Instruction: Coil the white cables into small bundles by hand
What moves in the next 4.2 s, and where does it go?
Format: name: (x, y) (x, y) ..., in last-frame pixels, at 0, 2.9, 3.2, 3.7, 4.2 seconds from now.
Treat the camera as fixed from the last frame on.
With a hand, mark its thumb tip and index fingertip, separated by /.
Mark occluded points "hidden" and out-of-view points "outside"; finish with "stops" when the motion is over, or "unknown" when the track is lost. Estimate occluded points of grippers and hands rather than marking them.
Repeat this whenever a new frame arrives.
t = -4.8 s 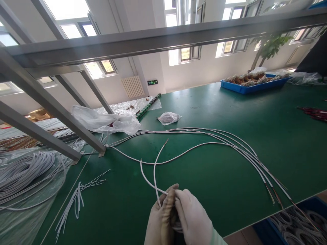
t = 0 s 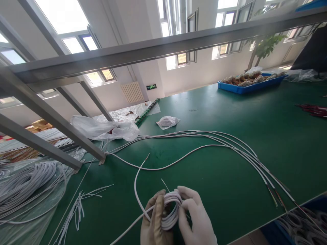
white cable coil: (169, 210) (159, 234) (162, 234) (166, 238) (168, 240)
white twist tie: (166, 186) (163, 208) (167, 207) (169, 213) (169, 218)
left hand: (166, 204)/(164, 194) (161, 223)/(160, 213) (164, 217)/(164, 212) (168, 218)/(166, 214) (170, 219)/(168, 217)
right hand: (180, 207)/(176, 212) (180, 187)/(175, 189) (172, 196)/(166, 201) (173, 218)/(164, 215) (172, 224)/(169, 224)

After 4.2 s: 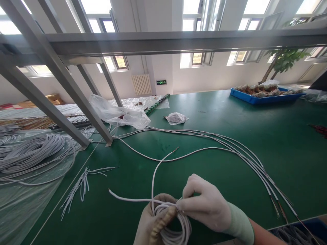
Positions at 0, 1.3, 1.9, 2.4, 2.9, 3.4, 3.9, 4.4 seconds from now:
white cable coil: (174, 223) (174, 205) (178, 206) (177, 210) (174, 206) (176, 212) (169, 209) (168, 207)
white twist tie: (177, 203) (182, 191) (183, 194) (183, 198) (178, 192) (180, 196) (179, 204) (179, 212)
left hand: (178, 205)/(173, 204) (185, 198)/(180, 199) (186, 204)/(181, 199) (184, 199)/(179, 200) (180, 199)/(173, 197) (183, 204)/(181, 202) unknown
right hand: (180, 209)/(177, 209) (188, 186)/(185, 184) (182, 195)/(190, 202) (183, 197)/(186, 198) (184, 181)/(179, 185) (178, 191)/(186, 200) (177, 219)/(168, 214) (176, 205)/(172, 200)

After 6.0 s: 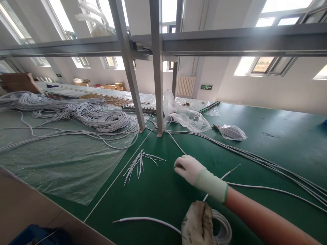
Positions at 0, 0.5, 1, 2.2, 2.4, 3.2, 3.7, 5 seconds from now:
white cable coil: (219, 228) (218, 227) (218, 227) (210, 212) (214, 214) (234, 232) (242, 244) outside
white twist tie: hidden (153, 165) (155, 166) (226, 232) (230, 230) (225, 208) (239, 223) outside
left hand: (203, 205)/(210, 211) (203, 207)/(207, 206) (204, 206)/(208, 206) (196, 193)/(192, 187) (201, 194)/(196, 189) (231, 207)/(214, 197) (249, 225)/(234, 221) outside
right hand: (176, 168)/(175, 168) (159, 170)/(161, 166) (160, 171)/(162, 166) outside outside (241, 228)/(236, 228) (243, 221)/(245, 233) outside

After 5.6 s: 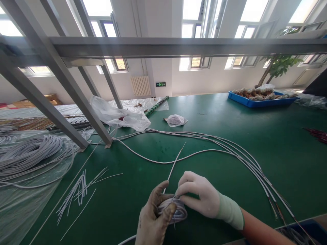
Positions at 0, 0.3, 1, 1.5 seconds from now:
white cable coil: (173, 210) (174, 213) (175, 216) (177, 223)
white twist tie: (174, 197) (174, 199) (176, 202) (174, 205)
left hand: (175, 196)/(165, 184) (176, 196)/(165, 180) (178, 201)/(167, 180) (183, 215)/(175, 185)
right hand: (180, 197)/(177, 196) (178, 202)/(175, 202) (178, 202)/(178, 203) (179, 208)/(180, 210)

